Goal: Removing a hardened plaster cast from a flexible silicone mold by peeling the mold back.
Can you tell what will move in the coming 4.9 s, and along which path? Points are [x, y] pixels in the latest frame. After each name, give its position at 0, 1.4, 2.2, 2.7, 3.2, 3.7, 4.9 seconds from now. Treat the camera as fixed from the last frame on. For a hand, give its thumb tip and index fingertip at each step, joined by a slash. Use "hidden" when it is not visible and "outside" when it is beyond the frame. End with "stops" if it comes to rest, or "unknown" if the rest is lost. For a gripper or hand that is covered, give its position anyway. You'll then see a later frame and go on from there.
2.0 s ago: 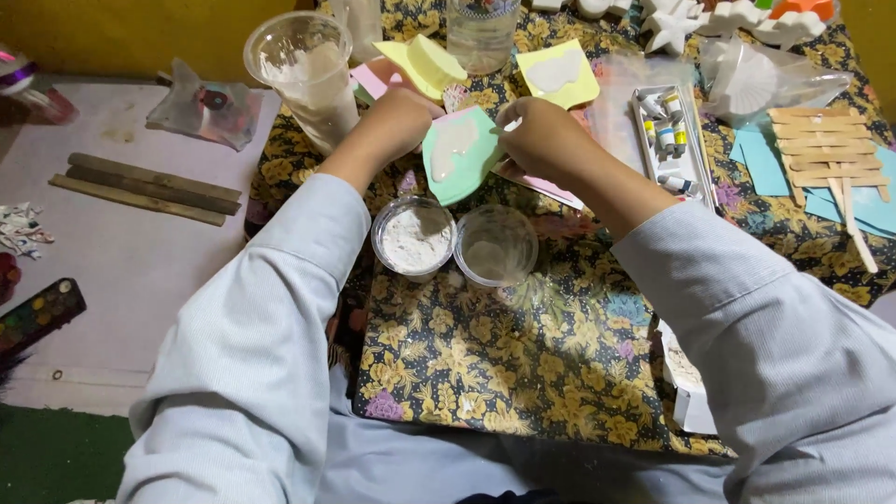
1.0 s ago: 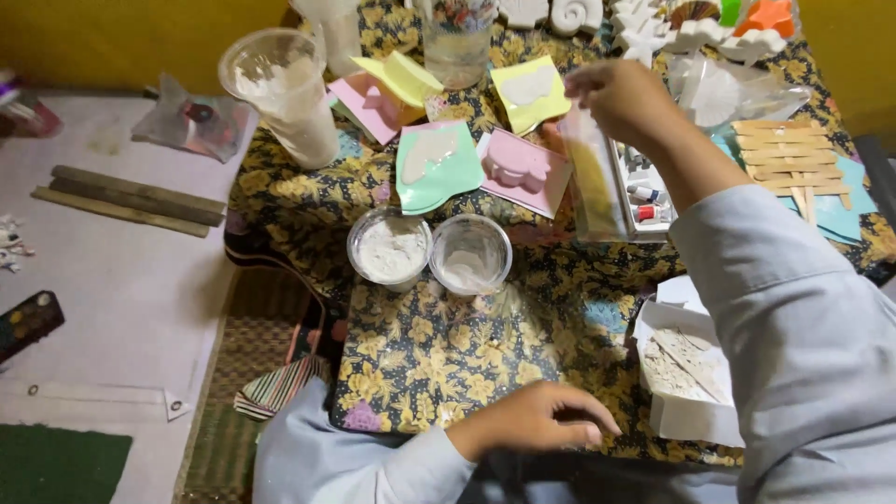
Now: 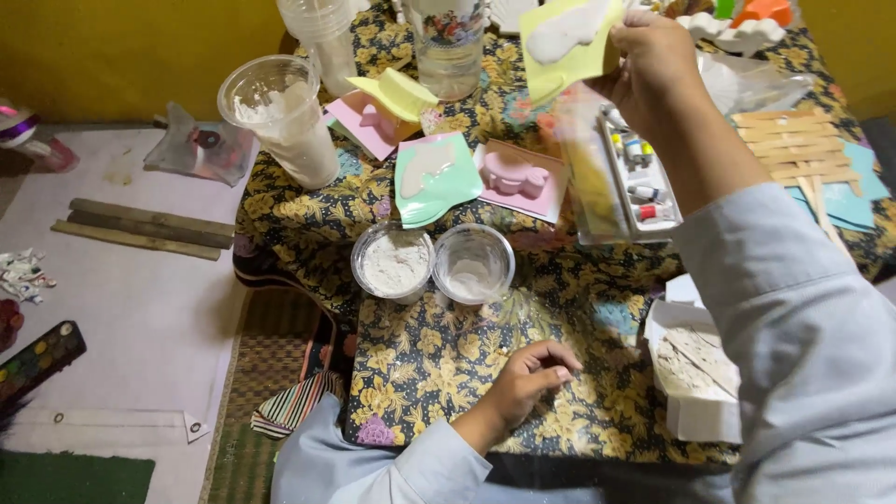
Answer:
yellow silicone mold: [570, 45] [554, 343] [547, 340] [548, 341] [554, 349] [553, 335] [548, 327]
white plaster cast figure: [566, 32] [550, 339] [547, 337] [550, 335] [551, 345] [550, 332] [545, 323]
left hand: [566, 374]/[576, 370] [549, 337]/[536, 327] [548, 337]/[532, 317] [547, 332]/[533, 318] [536, 326]/[534, 334] [536, 314]/[536, 320] [528, 308]/[532, 315]
right hand: [613, 37]/[592, 13] [571, 328]/[576, 333] [583, 328]/[583, 335] [584, 327]/[579, 332] [582, 323]/[576, 327] [580, 305]/[571, 307] [572, 292]/[567, 300]

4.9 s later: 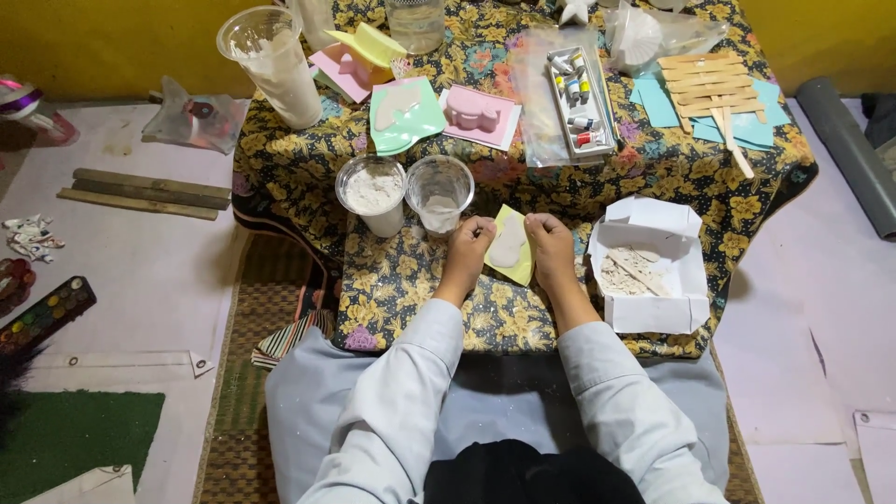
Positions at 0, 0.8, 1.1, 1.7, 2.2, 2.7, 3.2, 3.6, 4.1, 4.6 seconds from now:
yellow silicone mold: [510, 245] [509, 244] [509, 244] [509, 244] [508, 243] [507, 238] [522, 227] stops
white plaster cast figure: [507, 242] [506, 242] [506, 241] [507, 241] [507, 242] [502, 237] [518, 227] stops
right hand: [530, 215]/[526, 222] [530, 215]/[526, 223] [529, 217]/[525, 222] [529, 218]/[525, 222] [529, 218]/[525, 221] [530, 214]/[525, 214] [550, 217]/[540, 221] [554, 214]/[544, 218] [541, 225]/[535, 231] [546, 233]/[537, 239]

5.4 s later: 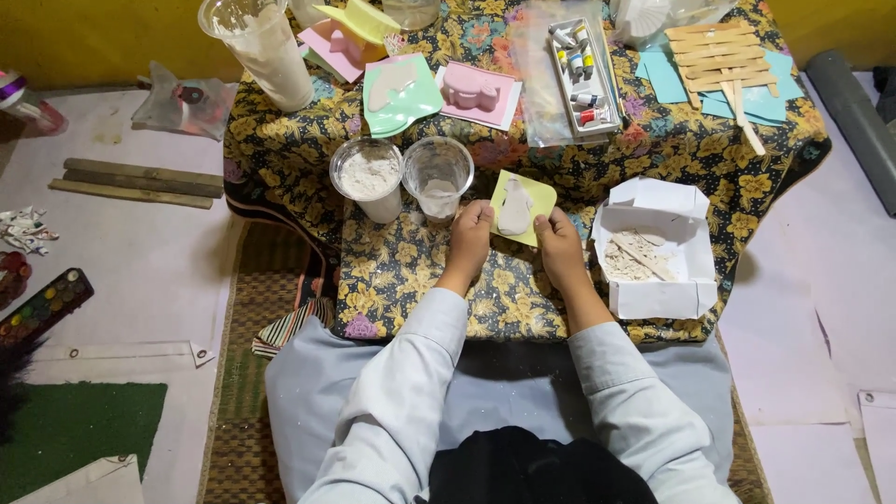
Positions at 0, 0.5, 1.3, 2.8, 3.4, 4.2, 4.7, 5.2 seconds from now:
yellow silicone mold: [522, 209] [522, 207] [518, 228] [516, 252] [513, 240] [513, 230] [518, 228] [518, 224]
white plaster cast figure: [514, 209] [515, 207] [513, 230] [510, 249] [508, 240] [507, 233] [509, 229] [506, 223]
left hand: [488, 207]/[499, 211] [485, 208]/[495, 214] [491, 210]/[503, 220] [508, 221]/[511, 226] [500, 215]/[506, 226] [489, 211]/[491, 225] [496, 211]/[500, 223] [489, 203]/[498, 218]
right hand: [543, 216]/[533, 220] [548, 214]/[536, 223] [543, 212]/[534, 225] [542, 215]/[538, 211] [525, 219]/[522, 205] [542, 217]/[533, 225] [542, 214]/[534, 223] [557, 234]/[559, 213]

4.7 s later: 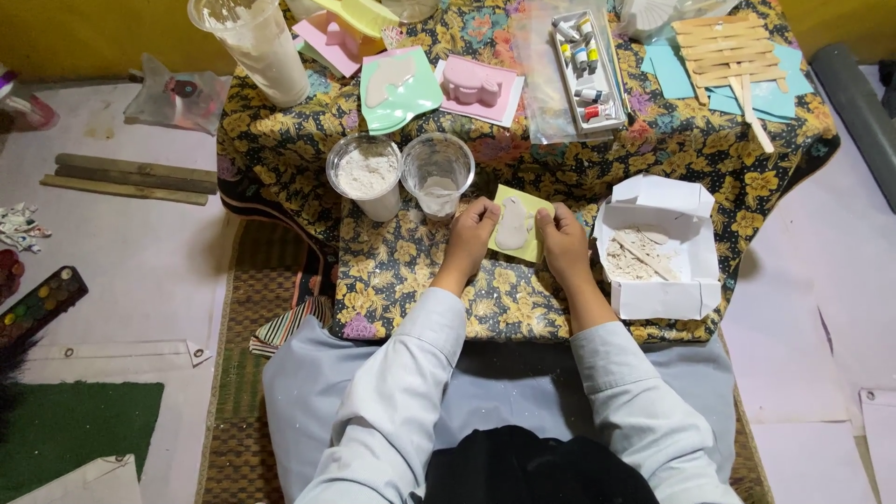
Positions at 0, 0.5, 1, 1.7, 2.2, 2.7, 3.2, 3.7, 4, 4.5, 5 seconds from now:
yellow silicone mold: [519, 224] [520, 220] [685, 214] [550, 194] [544, 190] [540, 196] [536, 196] [534, 205] [536, 203] [540, 205] [546, 206]
white plaster cast figure: [511, 225] [507, 220] [519, 211] [537, 197] [535, 192] [531, 202] [528, 201] [525, 211] [530, 213] [530, 217] [534, 221]
white paper box with plaster scraps: [657, 248] [657, 248] [662, 250] [535, 263] stops
left hand: [497, 207]/[501, 219] [491, 199]/[500, 214] [666, 240]/[669, 227] [522, 175]/[525, 187] [510, 169]/[514, 185] [501, 178]/[506, 191] [499, 175]/[506, 189] [496, 182]/[503, 194] [500, 185]/[505, 197] [500, 190]/[504, 202] [511, 202]/[510, 210]
right hand: [544, 210]/[536, 219] [560, 232]/[562, 210] [705, 256]/[719, 246] [610, 210]/[615, 190] [568, 178]/[559, 191] [566, 183]/[554, 198] [569, 184]/[556, 192] [569, 196]/[554, 199] [570, 194]/[553, 195] [571, 194]/[555, 191] [571, 193]/[557, 187]

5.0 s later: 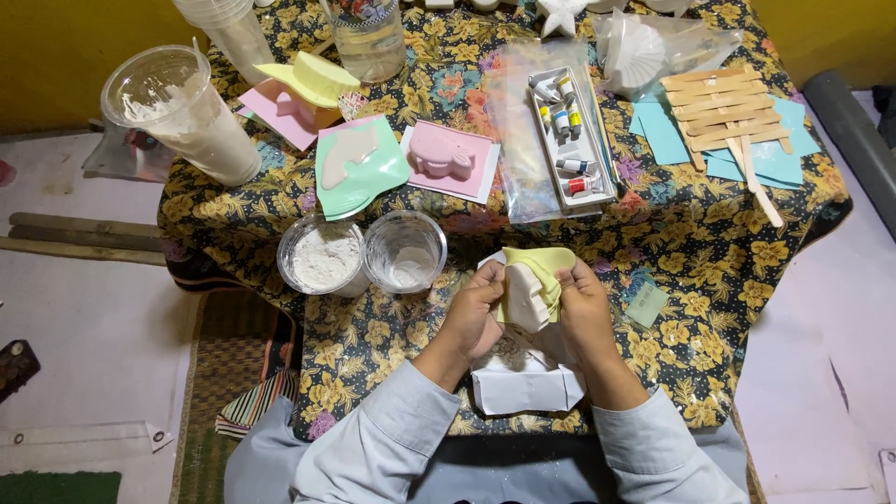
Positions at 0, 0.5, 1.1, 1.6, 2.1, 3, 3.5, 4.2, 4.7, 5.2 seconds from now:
yellow silicone mold: [538, 280] [562, 271] [553, 276] [573, 276] [604, 305] [597, 284] [604, 287] [609, 281] [637, 289] [570, 319]
white plaster cast figure: [525, 297] [534, 287] [522, 271] [533, 277] [541, 311] [525, 285] [522, 284] [522, 282] [519, 281] [515, 277]
left hand: [499, 272]/[499, 282] [500, 268]/[517, 249] [536, 294]/[520, 255] [540, 299]/[531, 258] [540, 319]/[552, 289] [514, 296]/[532, 258] [522, 311]/[532, 255] [509, 306]/[522, 249] [511, 313]/[528, 254] [525, 294]/[518, 258]
right hand: [565, 268]/[549, 260] [587, 270]/[578, 276] [570, 282]/[569, 283] [598, 274]/[590, 280] [638, 280]/[617, 284] [634, 269]/[621, 266] [642, 264]/[631, 266] [659, 262]/[638, 267] [683, 268]/[672, 270] [605, 289]/[597, 271]

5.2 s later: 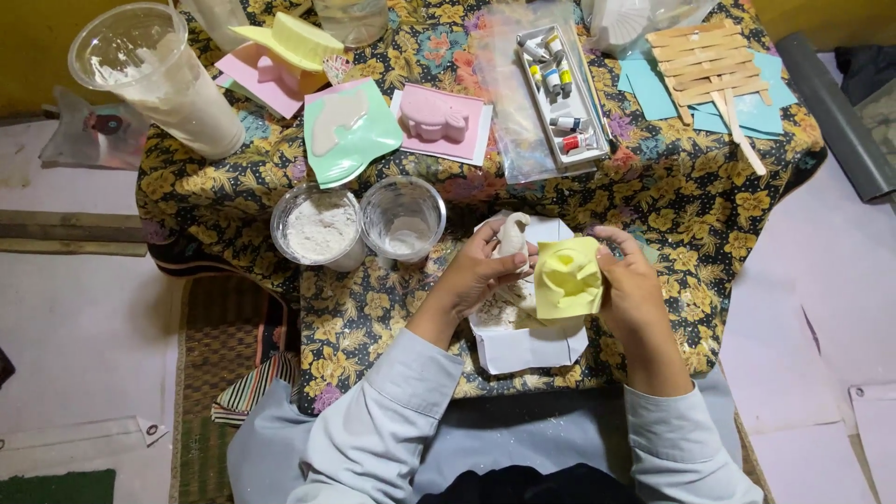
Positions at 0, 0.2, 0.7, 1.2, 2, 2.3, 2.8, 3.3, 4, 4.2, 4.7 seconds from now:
yellow silicone mold: [567, 279] [595, 266] [607, 253] [563, 276] [540, 291] [534, 301] [524, 300] [522, 277] [522, 306] stops
white plaster cast figure: [512, 241] [509, 242] [489, 272] [428, 308] [431, 307] [420, 315] stops
left hand: [523, 257]/[514, 223] [516, 248]/[512, 223] [513, 299]/[495, 242] [444, 323]/[422, 280] [436, 327]/[424, 286] [507, 302]/[473, 252] [508, 294]/[501, 266] [510, 298]/[500, 269] [498, 316]/[494, 300] [498, 312]/[489, 300] [497, 308]/[487, 302]
right hand: [601, 248]/[591, 230] [636, 236]/[623, 219] [618, 244]/[637, 217] [568, 273]/[571, 238] [538, 288]/[550, 248] [530, 310]/[541, 254] [519, 303]/[521, 269] [539, 289]/[544, 247] [535, 308]/[542, 280] [550, 314]/[562, 266] [528, 294]/[526, 275]

